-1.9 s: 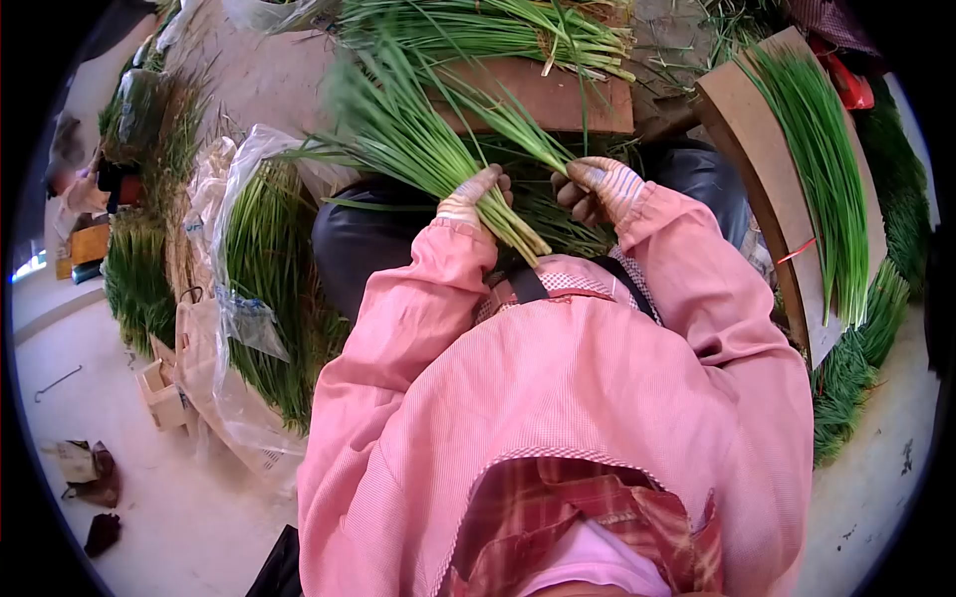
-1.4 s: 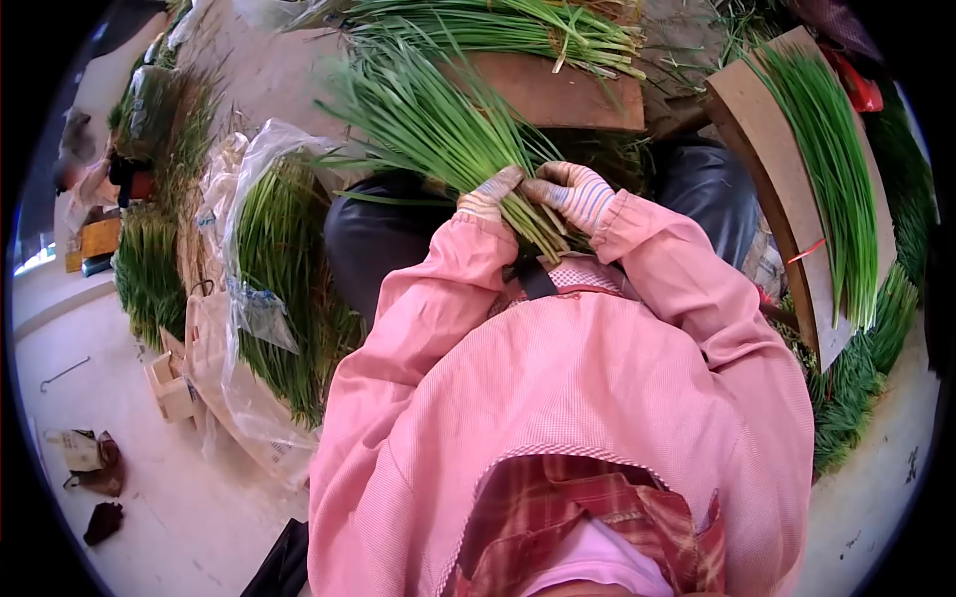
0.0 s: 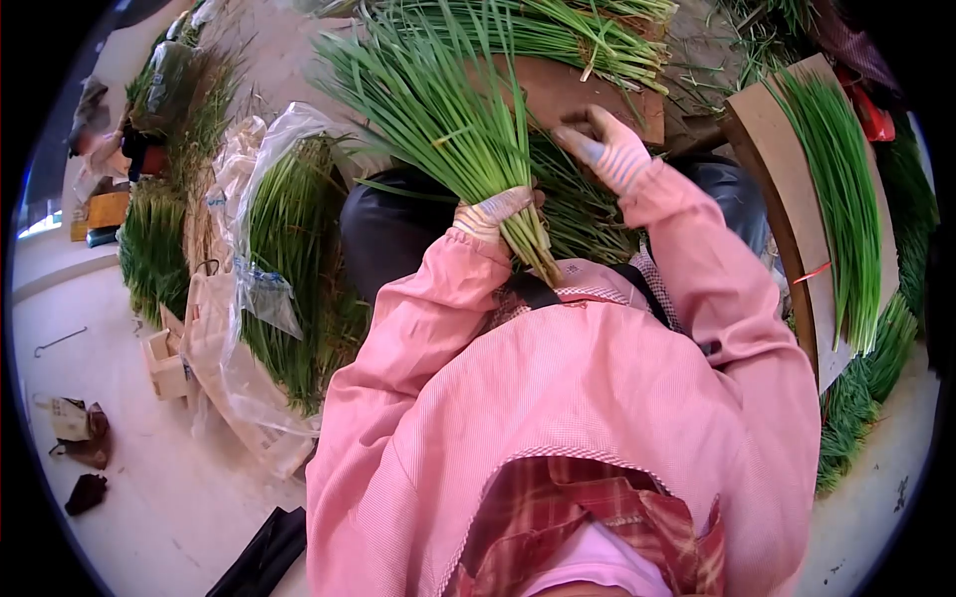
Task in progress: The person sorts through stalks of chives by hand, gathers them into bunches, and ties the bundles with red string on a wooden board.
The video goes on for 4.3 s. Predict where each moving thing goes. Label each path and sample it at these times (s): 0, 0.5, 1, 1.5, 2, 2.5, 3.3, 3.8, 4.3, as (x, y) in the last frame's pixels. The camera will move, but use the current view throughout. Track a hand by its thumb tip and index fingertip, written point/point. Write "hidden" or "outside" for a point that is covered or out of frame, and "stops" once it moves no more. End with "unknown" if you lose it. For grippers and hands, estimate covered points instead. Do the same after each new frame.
bunch of cleaned green chives: (463, 142) (306, 141) (529, 59) outside (529, 66) (453, 99) (505, 120) (494, 82) (671, 201)
left hand: (525, 189)/(521, 174) (366, 146)/(372, 117) (573, 184)/(572, 148) (556, 66)/(551, 20) (535, 55)/(551, 32) (467, 103)/(467, 41) (479, 71)/(463, 51) (610, 88)/(616, 89) (484, 77)/(502, 88)
right hand: (557, 128)/(559, 118) (642, 32)/(638, 43) (552, 135)/(516, 98) (521, 25)/outside (491, 2)/(517, 4) (568, 185)/(559, 177) (742, 152)/(700, 85) (648, 189)/(656, 115) (779, 323)/(792, 286)

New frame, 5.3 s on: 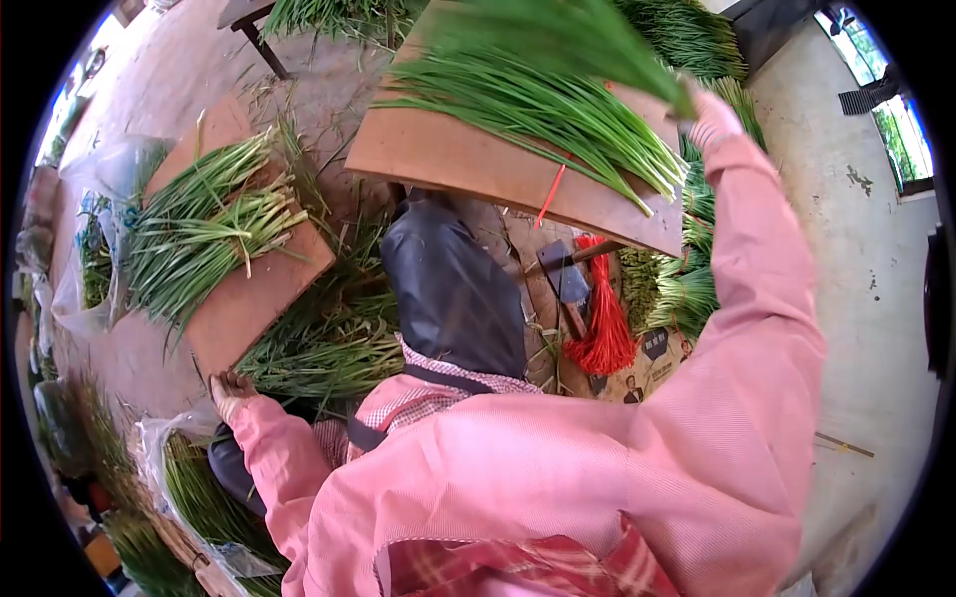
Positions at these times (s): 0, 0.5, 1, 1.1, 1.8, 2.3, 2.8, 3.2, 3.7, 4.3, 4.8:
bunch of cleaned green chives: (575, 37) (529, 87) (515, 84) (520, 88) (490, 86) stops
small bunch of green chives: hidden hidden hidden hidden hidden (229, 334) (147, 436) (134, 413) (167, 346) (193, 243) (200, 247)
left hand: (209, 376)/(213, 374) (237, 318)/(230, 318) (276, 299)/(267, 297) (276, 292)/(270, 288) (229, 353)/(225, 347) (253, 320)/(262, 319) (151, 406)/(154, 402) (175, 390)/(162, 384) (183, 340)/(185, 328) (209, 246)/(206, 238) (211, 245)/(207, 239)
right hand: (670, 114)/(674, 88) (632, 168)/(647, 104) (618, 162)/(631, 102) (627, 158)/(631, 96) (231, 232)/(240, 210) (274, 319)/(280, 318) (287, 255)/(295, 235) (285, 222)/(262, 189) (248, 235)/(211, 234) (282, 250)/(281, 245) (396, 365)/(400, 356)

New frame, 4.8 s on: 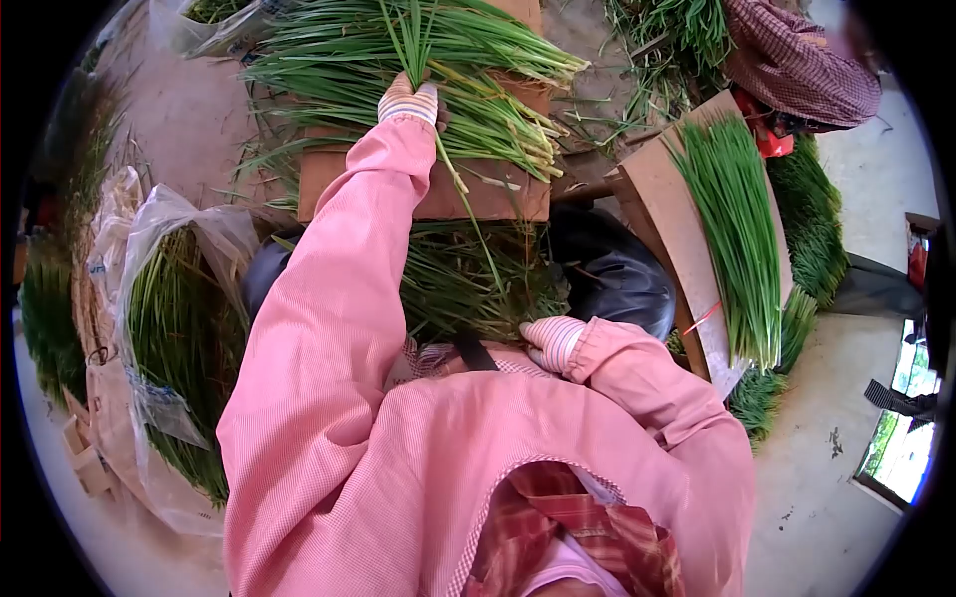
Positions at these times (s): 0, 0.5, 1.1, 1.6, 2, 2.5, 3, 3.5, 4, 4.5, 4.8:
small bunch of green chives: (415, 72) (365, 96) (293, 147) (348, 200) (295, 205) (278, 197) (381, 162) (344, 142) (418, 214) (384, 187) (244, 174)
loose bundle of untrimmed chives: (426, 72) (426, 72) (426, 72) (426, 72) (431, 41) (411, 85) stops
left hand: (432, 84)/(428, 72) (380, 81)/(392, 69) (331, 139)/(346, 129) (389, 209)/(389, 192) (336, 198)/(334, 181) (329, 191)/(327, 168) (427, 165)/(438, 149) (380, 124)/(376, 107) (471, 211)/(475, 174) (446, 181)/(450, 167) (291, 146)/(296, 149)
right hand: (527, 350)/(527, 341) (477, 268)/(485, 186) (482, 303)/(489, 252) (519, 169)/(529, 115) (552, 91)/(536, 76) (591, 112)/(602, 118) (534, 131)/(550, 110) (678, 80)/(673, 83) (747, 74)/(724, 75) (541, 181)/(547, 163) (541, 159)/(542, 136)

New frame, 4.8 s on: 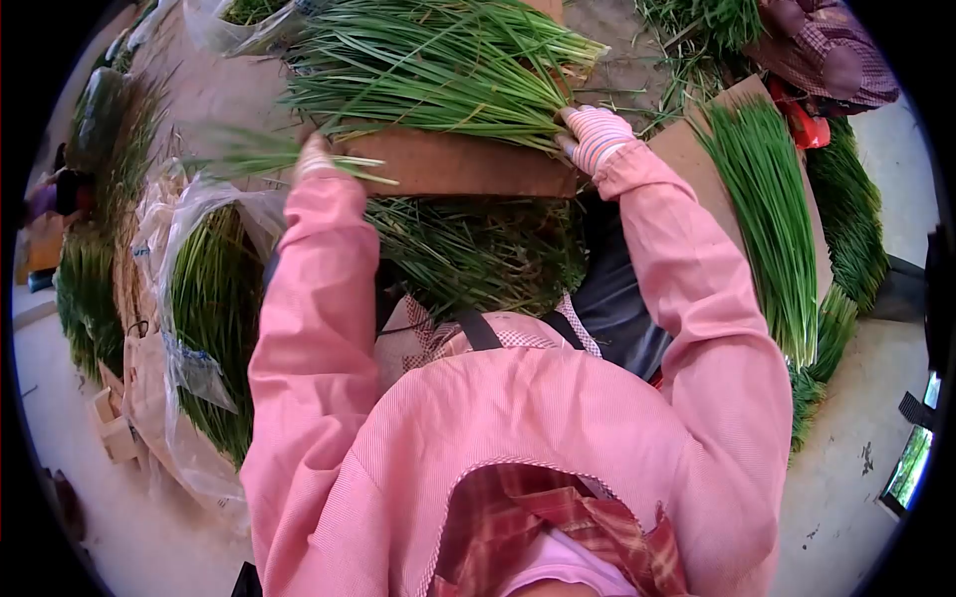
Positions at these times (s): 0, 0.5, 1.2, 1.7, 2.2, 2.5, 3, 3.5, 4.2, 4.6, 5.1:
small bunch of green chives: (284, 157) (332, 205) (385, 184) (244, 209) (315, 209) (303, 212) (379, 179) (354, 188) (312, 207) (355, 200) (406, 174)
left hand: (328, 132)/(333, 135) (377, 175)/(386, 164) (434, 173)/(446, 173) (293, 167)/(303, 161) (355, 179)/(358, 186) (355, 182)/(363, 180) (452, 192)/(453, 206) (443, 204)/(427, 196) (337, 203)/(342, 191) (419, 209)/(418, 208) (454, 191)/(456, 196)
right hand: (564, 139)/(565, 117) (588, 90)/(596, 83) (501, 253)/(499, 251) (562, 143)/(573, 129) (670, 99)/(677, 86) unknown

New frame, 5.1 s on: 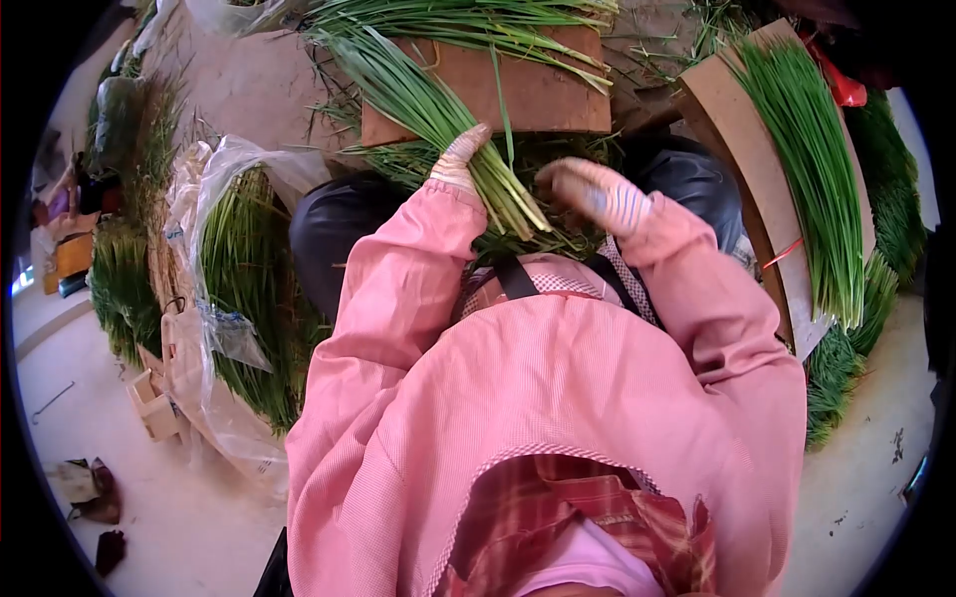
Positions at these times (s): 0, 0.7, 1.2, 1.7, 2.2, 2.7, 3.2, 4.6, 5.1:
small bunch of green chives: (430, 112) (348, 95) (224, 145) (334, 126) (346, 152) (429, 132) (403, 100) (439, 116) (410, 118)
left hand: (481, 125)/(484, 131) (434, 103)/(412, 93) (297, 99)/(301, 103) (394, 124)/(376, 111) (410, 146)/(415, 148) (489, 155)/(494, 176) (503, 152)/(488, 154) (506, 163)/(506, 162) (496, 158)/(479, 147)
right hand: (552, 184)/(540, 184) (549, 160)/(559, 152) (593, 142)/(594, 129) (600, 29)/(603, 20) (651, 46)/(648, 42) (567, 229)/(562, 212) (524, 165)/(516, 157) (517, 185)/(514, 179) (508, 166)/(509, 163)

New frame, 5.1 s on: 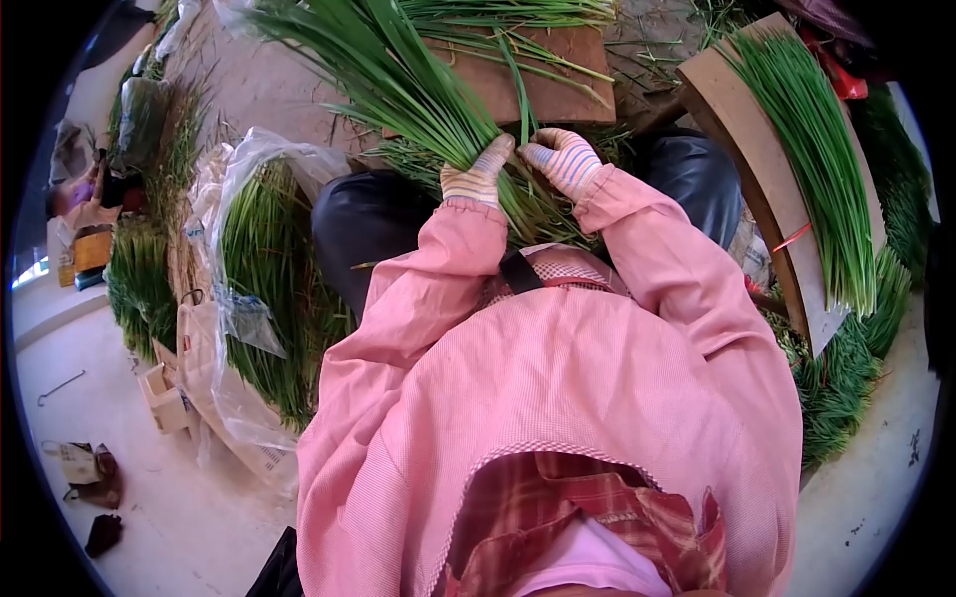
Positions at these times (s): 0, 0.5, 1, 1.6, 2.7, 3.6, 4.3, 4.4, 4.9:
small bunch of green chives: (426, 104) (181, 194) (301, 144) (315, 149) (331, 14) (304, 53) (285, 67) (271, 76) (222, 139)
loose bundle of untrimmed chives: (500, 12) (500, 12) (500, 12) (500, 12) (500, 12) (500, 12) outside outside (402, 10)
left hand: (505, 140)/(490, 133) (232, 136)/(226, 128) (348, 131)/(352, 130) (385, 146)/(376, 133) (343, 47)/(310, 47) (361, 58)/(339, 39) (348, 60)/(328, 44) (337, 66)/(321, 49) (319, 116)/(273, 86)
right hand: (518, 151)/(519, 151) (564, 157)/(571, 149) (625, 27)/(628, 19) unknown

